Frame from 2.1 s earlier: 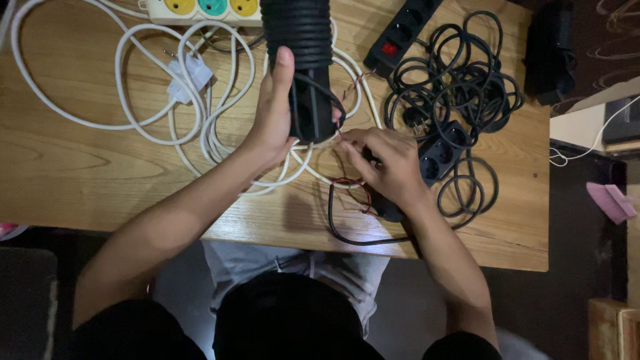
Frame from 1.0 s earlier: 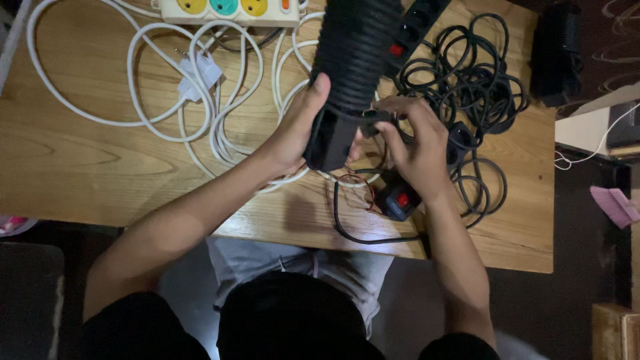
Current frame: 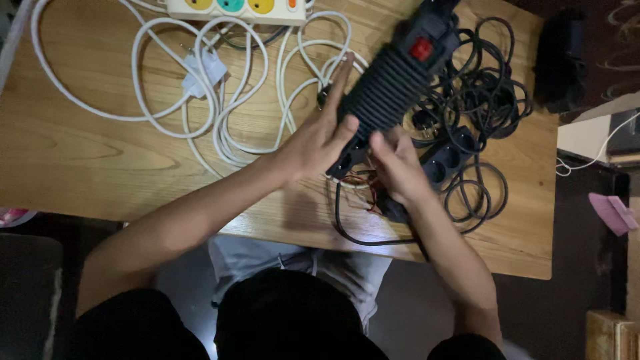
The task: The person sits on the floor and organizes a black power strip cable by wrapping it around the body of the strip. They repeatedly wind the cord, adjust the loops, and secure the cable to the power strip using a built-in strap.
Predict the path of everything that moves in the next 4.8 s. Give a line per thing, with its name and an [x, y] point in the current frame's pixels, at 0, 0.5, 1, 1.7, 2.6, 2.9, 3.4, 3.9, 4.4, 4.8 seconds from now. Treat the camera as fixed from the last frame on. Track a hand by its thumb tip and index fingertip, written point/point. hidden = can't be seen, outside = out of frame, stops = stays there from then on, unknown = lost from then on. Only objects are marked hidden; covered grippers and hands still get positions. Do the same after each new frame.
black power strip wrapped in its cord: [390, 90] [429, 82] [425, 76] [460, 84] [432, 82] [448, 87] [417, 123] [401, 76] [406, 94] [404, 92]
left hand: [355, 125]/[345, 61] [364, 123]/[368, 51] [351, 128]/[373, 94] [334, 79]/[318, 36] [259, 23]/[274, 1] [358, 116]/[347, 78] [372, 157]/[372, 79] [378, 157]/[374, 87] [370, 175]/[381, 99] [367, 143]/[379, 113]
right hand: [379, 135]/[365, 118] [450, 108]/[395, 99] [451, 95]/[397, 84] [458, 92]/[411, 77] [394, 112]/[404, 100] [411, 120]/[417, 122] [366, 154]/[394, 140] [400, 147]/[407, 156] [387, 155]/[384, 126] [383, 141]/[382, 128]

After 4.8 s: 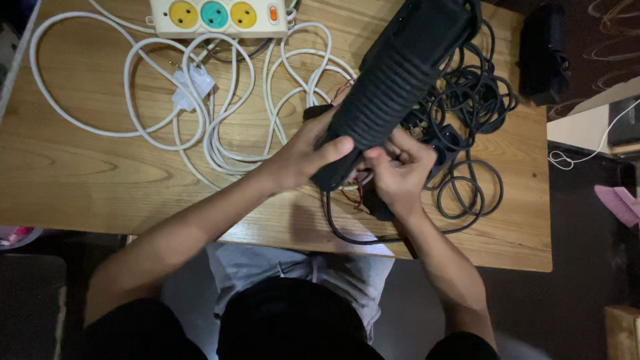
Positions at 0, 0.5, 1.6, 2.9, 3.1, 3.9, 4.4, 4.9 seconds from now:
black power strip wrapped in its cord: [386, 93] [377, 103] [373, 111] [350, 82] [346, 75] [314, 52] [304, 58] [289, 58]
left hand: [351, 143]/[365, 115] [354, 153]/[364, 126] [326, 120]/[362, 154] [344, 114]/[352, 122] [338, 116]/[350, 127] [316, 101]/[325, 95] [319, 105]/[312, 81] [309, 98]/[294, 69]
right hand: [368, 142]/[368, 129] [357, 157]/[358, 145] [381, 152]/[368, 139] [359, 143]/[369, 120] [365, 137]/[367, 116] [361, 155]/[373, 141] [367, 140]/[362, 134] [343, 148]/[352, 117]

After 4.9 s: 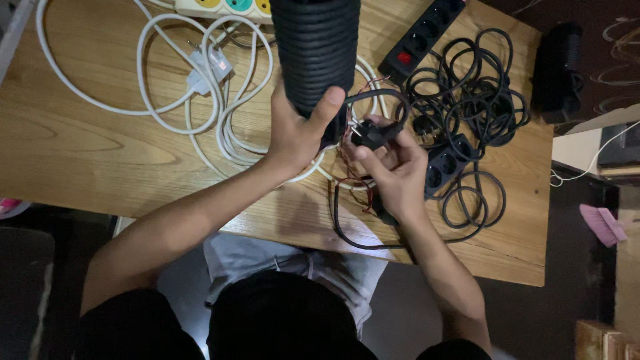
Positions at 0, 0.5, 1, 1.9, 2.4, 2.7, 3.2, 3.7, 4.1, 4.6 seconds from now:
black power strip wrapped in its cord: [318, 52] [317, 53] [297, 40] [315, 58] [333, 74] [336, 83] [325, 83] [336, 89] [346, 85] [314, 70]
left hand: [338, 95]/[322, 64] [337, 103]/[322, 77] [302, 77]/[331, 82] [335, 109]/[323, 76] [350, 128]/[336, 87] [355, 140]/[336, 85] [354, 138]/[332, 84] [357, 149]/[336, 96] [359, 140]/[336, 81] [334, 120]/[328, 83]
right hand: [360, 148]/[371, 118] [374, 167]/[371, 132] [352, 183]/[362, 150] [354, 158]/[369, 127] [353, 161]/[359, 140] [355, 161]/[359, 143] [357, 153]/[372, 128] [355, 160]/[369, 135] [354, 167]/[363, 147] [359, 157]/[366, 131]

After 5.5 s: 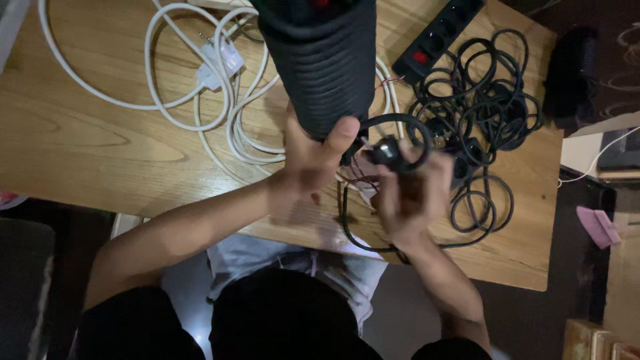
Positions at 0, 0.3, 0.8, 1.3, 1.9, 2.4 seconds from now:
black power strip wrapped in its cord: [325, 68] [320, 73] [345, 92] [356, 77] [347, 73] [359, 74]
left hand: [350, 125]/[333, 79] [348, 128]/[333, 84] [370, 149]/[349, 91] [372, 133]/[348, 79] [365, 125]/[344, 70] [370, 127]/[350, 79]
right hand: [386, 161]/[407, 143] [367, 163]/[384, 141] [361, 167]/[376, 158] [359, 169]/[372, 143] [358, 166]/[377, 147] [362, 166]/[376, 142]

